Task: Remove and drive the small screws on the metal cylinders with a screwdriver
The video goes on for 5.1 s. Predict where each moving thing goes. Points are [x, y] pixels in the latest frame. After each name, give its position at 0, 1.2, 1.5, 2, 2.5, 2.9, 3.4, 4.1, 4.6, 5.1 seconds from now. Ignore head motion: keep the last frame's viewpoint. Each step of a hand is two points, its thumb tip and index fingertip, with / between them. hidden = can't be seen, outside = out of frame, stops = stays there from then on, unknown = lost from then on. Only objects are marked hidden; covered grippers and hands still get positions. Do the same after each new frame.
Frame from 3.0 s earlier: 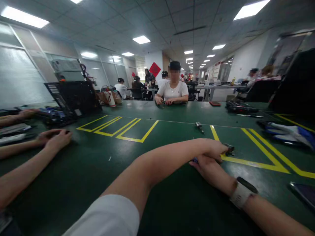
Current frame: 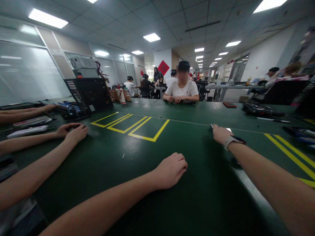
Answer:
purple-handled screwdriver: hidden [214, 175] [226, 172] [220, 180] [217, 189] [219, 179] [217, 200] [215, 205] [215, 183] [211, 199]
metal cylinder with shaft: [213, 127] [198, 167] [187, 170] [185, 163] [186, 166] [186, 169] [187, 171] [186, 174] [183, 168] [183, 166]
left hand: [185, 171]/[187, 171] [206, 176]/[204, 157] [194, 176]/[196, 160] [187, 167]/[189, 153] [188, 170]/[191, 154] [190, 171]/[191, 157] [190, 173]/[193, 159] [188, 171]/[192, 163] [184, 165]/[187, 158] [184, 166]/[188, 157]
right hand: [207, 130]/[207, 124] [216, 180]/[206, 180] [219, 172]/[212, 168] [217, 179]/[212, 179] [213, 192]/[208, 192] [215, 175]/[211, 176] [211, 202]/[203, 191] [211, 209]/[202, 198] [212, 180]/[207, 181] [207, 200]/[200, 200]

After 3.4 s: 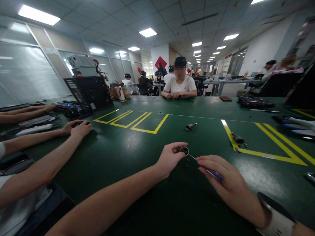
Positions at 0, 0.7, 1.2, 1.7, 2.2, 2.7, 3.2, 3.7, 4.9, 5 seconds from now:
purple-handled screwdriver: [207, 169] [205, 173] [206, 159] [202, 171] [207, 169] [205, 170] [204, 173] [207, 157] [209, 161] [205, 161]
left hand: [187, 155]/[189, 144] [185, 154]/[188, 147] [182, 150]/[184, 144] [182, 150]/[185, 142] [184, 154]/[186, 143] [187, 153]/[191, 148] [186, 153]/[190, 149] [181, 150]/[183, 141] [184, 154]/[184, 145] [183, 153]/[182, 144]
right hand: [202, 171]/[196, 164] [202, 176]/[195, 169] [204, 156]/[201, 160] [199, 172]/[194, 172] [205, 174]/[198, 165] [203, 173]/[196, 165] [202, 176]/[194, 169] [205, 154]/[203, 154] [204, 162]/[200, 160] [201, 161]/[197, 159]

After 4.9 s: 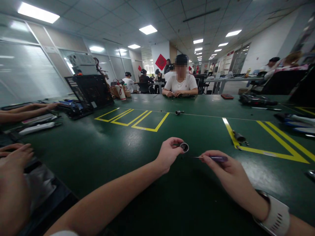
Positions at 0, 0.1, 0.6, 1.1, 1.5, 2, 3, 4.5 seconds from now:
purple-handled screwdriver: [209, 158] [205, 158] [201, 156] [201, 155] [201, 157] [213, 152] [206, 165] [204, 157]
metal cylinder with shaft: [184, 147] [182, 147] [183, 148] [184, 148] [183, 147] [184, 147] [190, 152] [195, 157]
left hand: [184, 151]/[184, 143] [184, 150]/[183, 142] [183, 150]/[182, 142] [182, 149]/[181, 142] [180, 148]/[179, 142] [185, 149]/[183, 141] [188, 151]/[190, 144] [192, 157]/[192, 146]
right hand: [204, 159]/[200, 158] [201, 158]/[198, 157] [198, 156]/[194, 154] [198, 156]/[193, 154] [198, 159]/[193, 156] [210, 152]/[206, 150] [202, 168]/[196, 159] [200, 170]/[194, 164]

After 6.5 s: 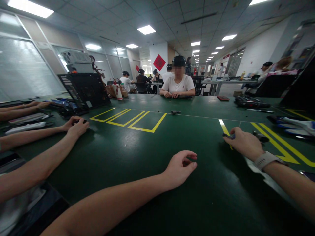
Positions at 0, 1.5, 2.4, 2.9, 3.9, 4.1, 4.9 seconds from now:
purple-handled screwdriver: [235, 133] [251, 140] [226, 150] [214, 173] [212, 177] [212, 177] [215, 169]
metal cylinder with shaft: [228, 136] [198, 159] [191, 156] [191, 158] stops
left hand: [196, 165]/[198, 156] [194, 162]/[195, 151] [191, 160]/[190, 149] [193, 160]/[190, 150] [193, 159]/[191, 152] [193, 159]/[192, 152] [191, 163]/[193, 154]
right hand: [224, 136]/[229, 136] [249, 134]/[252, 143] [228, 145]/[224, 147] [211, 175]/[202, 173] [211, 181]/[201, 178] [211, 183]/[201, 179] [211, 170]/[205, 169]

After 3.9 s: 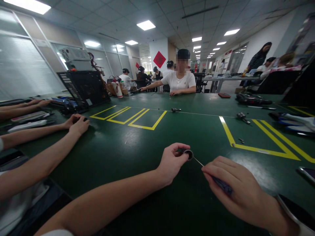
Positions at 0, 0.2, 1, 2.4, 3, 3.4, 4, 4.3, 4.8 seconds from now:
purple-handled screwdriver: [211, 173] [210, 173] [213, 165] [219, 156] [220, 154] [226, 153] [224, 155] [224, 155] [229, 155]
metal cylinder with shaft: [188, 155] [188, 155] [189, 155] [188, 154] [197, 152] [200, 159] [197, 155] [201, 156] [203, 160]
left hand: [192, 155]/[190, 148] [192, 156]/[191, 149] [190, 159]/[192, 150] [190, 159]/[196, 151] [201, 165]/[200, 147] [203, 169]/[203, 153] [201, 165]/[199, 150] [206, 165]/[202, 150] [210, 170]/[206, 154]
right hand: [209, 177]/[199, 174] [210, 178]/[199, 175] [210, 166]/[204, 165] [215, 151]/[214, 155] [215, 147]/[215, 152] [223, 143]/[224, 150] [218, 148]/[218, 154] [219, 148]/[218, 153] [222, 147]/[222, 154]

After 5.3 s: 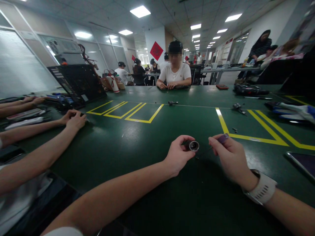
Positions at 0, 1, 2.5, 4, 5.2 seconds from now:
purple-handled screwdriver: [216, 144] [212, 156] [206, 162] [241, 126] [212, 148]
metal cylinder with shaft: [193, 146] [188, 142] [187, 144] stops
left hand: [198, 154]/[195, 140] [191, 147]/[189, 137] [190, 143]/[189, 138] [193, 150]/[190, 139] [191, 144]/[193, 137]
right hand: [208, 139]/[210, 146] [206, 156]/[202, 158] [201, 165]/[196, 164] [237, 121]/[239, 127] [206, 150]/[204, 150]

